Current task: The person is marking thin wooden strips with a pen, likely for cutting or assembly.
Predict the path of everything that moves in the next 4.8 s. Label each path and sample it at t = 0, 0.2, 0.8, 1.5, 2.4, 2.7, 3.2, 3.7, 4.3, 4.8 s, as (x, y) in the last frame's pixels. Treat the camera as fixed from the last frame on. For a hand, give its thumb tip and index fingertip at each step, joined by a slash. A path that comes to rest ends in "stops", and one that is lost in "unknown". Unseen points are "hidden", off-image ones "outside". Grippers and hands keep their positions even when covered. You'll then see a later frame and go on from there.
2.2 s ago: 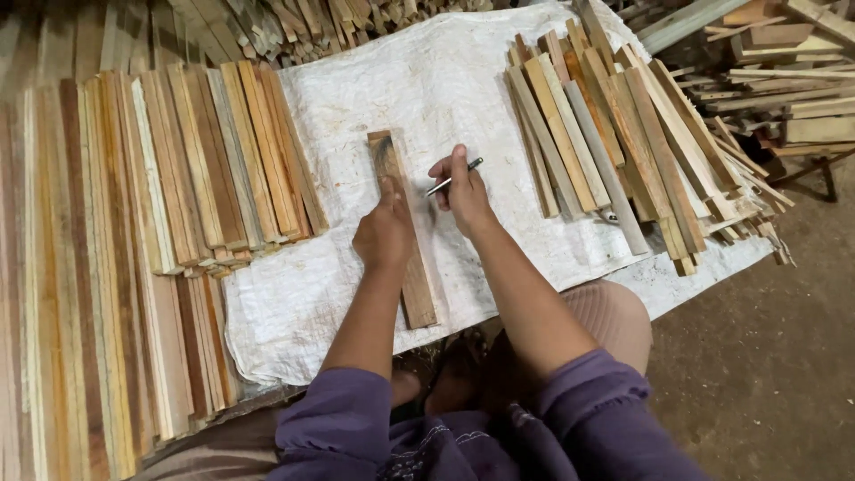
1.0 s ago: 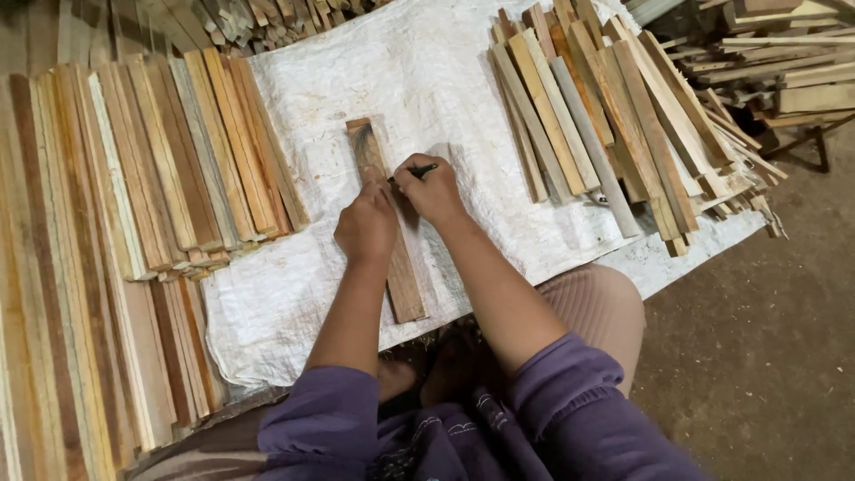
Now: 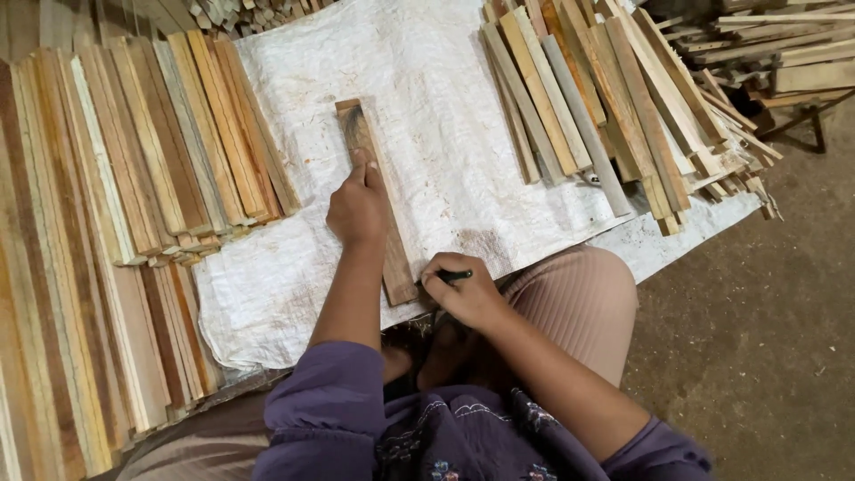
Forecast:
black pen: (448, 277) (440, 296) (432, 201) (177, 95) (548, 157) (598, 182) (593, 179) (553, 226) (430, 298) (425, 297)
dark-stained wooden template board: (375, 202) (377, 202) (335, 202) (337, 194) (363, 208) (354, 204) (339, 199) (336, 205) (338, 211) (357, 213)
pale cream wooden strip: (393, 200) (394, 201) (375, 188) (157, 130) (153, 152) stops
grey-brown wooden strip: (522, 103) (522, 103) (522, 103) (522, 103) (522, 103) (539, 92) (526, 120) (496, 184) (371, 237) (373, 223)
yellow wooden strip: (538, 94) (538, 94) (538, 94) (538, 94) (538, 94) (550, 88) (515, 96) (512, 129) (481, 167) (481, 167)
left hand: (374, 169)/(366, 165) (374, 169)/(362, 156) (418, 263)/(392, 240) (230, 225)/(201, 214) (399, 232)/(354, 213) (380, 228)/(341, 209) (370, 225)/(332, 213) (374, 228)/(332, 215) (349, 223)/(322, 213) (366, 221)/(340, 211)
right hand: (429, 278)/(425, 281) (429, 306)/(437, 312) (413, 212)/(416, 217) (169, 122)/(188, 114) (546, 166)/(564, 153) (554, 168)/(559, 167) (559, 179)/(572, 174) (540, 219)/(521, 228) (414, 325)/(413, 279) (412, 312)/(404, 275)

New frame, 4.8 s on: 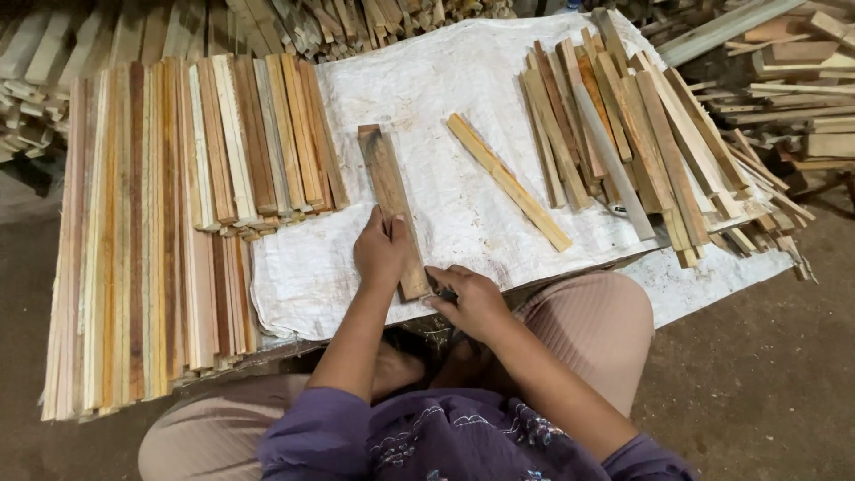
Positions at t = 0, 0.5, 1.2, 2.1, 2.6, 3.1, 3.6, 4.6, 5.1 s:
black pen: (445, 291) (441, 293) (439, 292) (441, 287) (441, 287) (441, 289) (463, 208) (411, 138) (424, 171)
left hand: (400, 219)/(378, 210) (413, 206)/(375, 193) (411, 206)/(377, 191) (411, 207)/(377, 193) (411, 206)/(378, 192) (396, 199)/(385, 193) (396, 201)/(385, 188) (398, 202)/(393, 201) (397, 201)/(387, 192)
right hand: (432, 304)/(428, 270) (428, 302)/(426, 273) (425, 301)/(424, 269) (430, 300)/(424, 264) (429, 299)/(424, 265) (432, 299)/(428, 267) (452, 185)/(430, 195) (401, 137)/(397, 140) (412, 176)/(410, 183)

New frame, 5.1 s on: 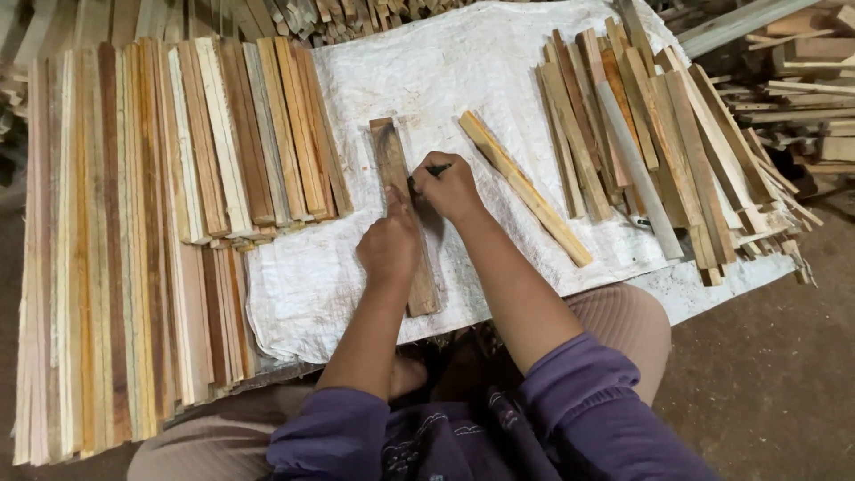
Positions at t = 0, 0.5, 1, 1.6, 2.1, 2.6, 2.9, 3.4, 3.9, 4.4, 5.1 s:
black pen: (432, 171) (437, 221) (452, 274) (484, 301) (429, 227) (324, 130) (272, 114) (463, 153) (572, 244) (465, 269) (459, 327)
dark-stained wooden template board: (403, 218) (400, 219) (397, 219) (384, 226) (363, 229) (363, 229) (363, 229) (363, 229) (377, 210) (376, 219) (414, 231)
grey-brown wooden strip: (423, 226) (413, 209) (412, 213) (407, 223) (408, 209) (275, 122) (240, 102) (242, 136) stops
yellow wooden strip: (525, 188) (525, 188) (525, 188) (525, 188) (525, 188) (525, 188) (525, 188) (525, 188) (530, 166) (423, 211) (431, 216)
left hand: (403, 208)/(391, 194) (404, 204)/(396, 205) (398, 203)/(385, 187) (384, 207)/(374, 194) (444, 301)/(420, 274) (329, 235)/(307, 219) (287, 206)/(276, 200) (383, 249)/(356, 231) (400, 236)/(366, 218) (401, 242)/(366, 226) (434, 259)/(419, 259)
right hand: (418, 177)/(416, 185) (427, 220)/(421, 224) (439, 273)/(436, 280) (468, 276)/(466, 305) (411, 236)/(428, 231) (290, 147)/(312, 133) (263, 119)/(274, 120) (443, 167)/(460, 145) (547, 240)/(563, 232) (456, 269)/(454, 257) (435, 335)/(443, 293)

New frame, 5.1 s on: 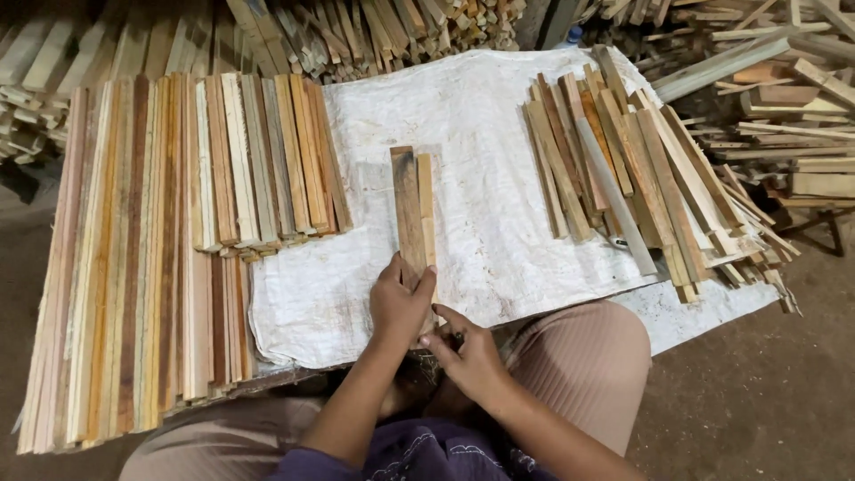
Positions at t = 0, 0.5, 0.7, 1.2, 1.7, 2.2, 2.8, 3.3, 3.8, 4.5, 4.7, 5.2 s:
black pen: (450, 337) (454, 317) (458, 324) (461, 317) (460, 318) (460, 319) (464, 318) (465, 315) (473, 283) (439, 153) (438, 150) (448, 191)
dark-stained wooden template board: (412, 240) (423, 234) (421, 229) stops
left hand: (429, 272)/(416, 272) (429, 208)/(408, 202) (425, 203)/(407, 197) (416, 205)/(401, 197) (409, 204)/(398, 193) (409, 206)/(399, 194) (411, 205)/(401, 194) (420, 202)/(412, 197) (421, 204)/(416, 203) stops
right hand: (428, 343)/(437, 305) (430, 318)/(440, 289) (433, 338)/(446, 288) (444, 334)/(446, 295) (446, 335)/(448, 296) (446, 334)/(447, 296) (448, 334)/(448, 297) (450, 329)/(449, 293) (453, 287)/(452, 280) (430, 149)/(426, 153) (428, 148)/(426, 153) (438, 192)/(433, 197)

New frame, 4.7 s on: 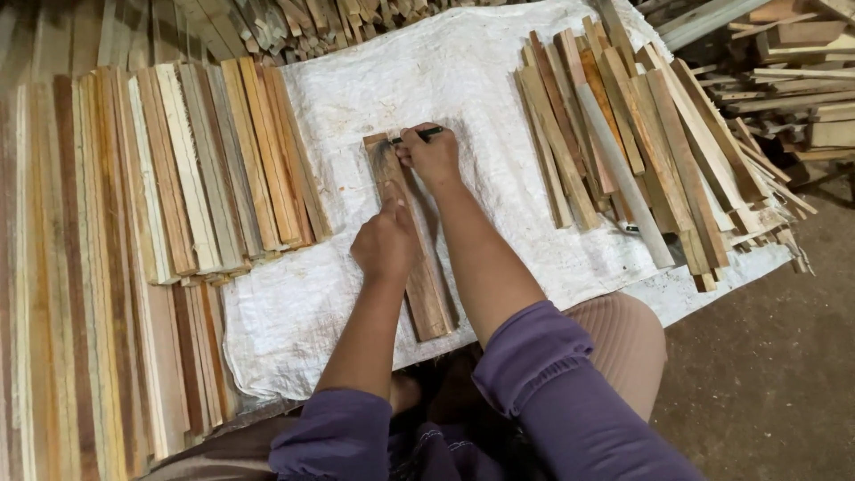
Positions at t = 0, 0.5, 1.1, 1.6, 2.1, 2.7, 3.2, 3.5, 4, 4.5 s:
black pen: (417, 135) (432, 183) (451, 257) (476, 323) (489, 242) (333, 154) (256, 131) (423, 157) (577, 209) (498, 279)
dark-stained wooden template board: (405, 238) (403, 240) (401, 243) (399, 246) (356, 247) (327, 297) (327, 297) (346, 260) (391, 233) (394, 241)
yellow wooden strip: (426, 237) (422, 242) (413, 230) (414, 233) (411, 240) (307, 169) (222, 155) (232, 157) stops
tan wooden strip: (560, 147) (560, 147) (560, 147) (560, 147) (560, 147) (560, 147) (560, 147) (560, 147) (561, 130) (463, 191)
left hand: (401, 203)/(397, 203) (400, 205)/(396, 200) (407, 199)/(392, 199) (407, 200)/(391, 199) (432, 289)/(410, 271) (378, 262)/(344, 244) (252, 211)/(251, 224) (402, 254)/(367, 242) (413, 251)/(378, 230) (399, 239)/(374, 227)
right hand: (405, 134)/(404, 139) (420, 185)/(415, 191) (438, 260)/(436, 268) (463, 331)/(454, 337) (463, 248)/(462, 258) (318, 185)/(335, 175) (244, 153)/(264, 153) (405, 167)/(407, 154) (568, 214)/(587, 205) (488, 282)/(494, 277)

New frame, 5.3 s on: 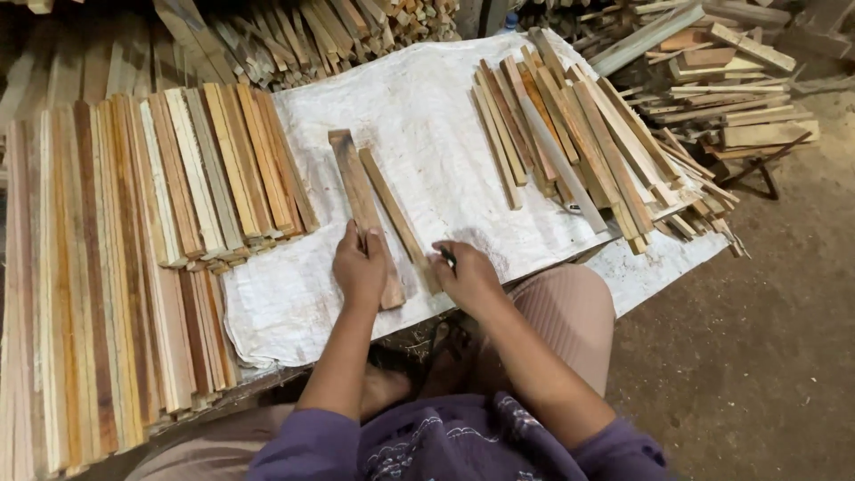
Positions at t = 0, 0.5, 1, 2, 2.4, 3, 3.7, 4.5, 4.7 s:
black pen: (446, 255) (437, 295) (433, 295) (430, 295) (433, 292) (432, 295) (439, 238) (390, 147) (392, 150)
dark-stained wooden template board: (366, 219) (375, 217) (378, 213) (379, 212) (380, 212) (381, 211) (387, 204) (381, 198) (380, 197)
left hand: (374, 235)/(352, 223) (378, 234)/(359, 226) (370, 203)/(348, 202) (365, 197)/(348, 195) (365, 197)/(346, 193) (365, 195)/(348, 192) (374, 189)/(369, 187) (373, 190)/(364, 180) (371, 190)/(363, 181)
right hand: (441, 262)/(435, 248) (417, 315)/(415, 268) (413, 306)/(412, 272) (416, 308)/(412, 271) (419, 305)/(412, 271) (420, 305)/(411, 272) (417, 237)/(424, 257) (381, 147)/(376, 148) (380, 151)/(377, 155)

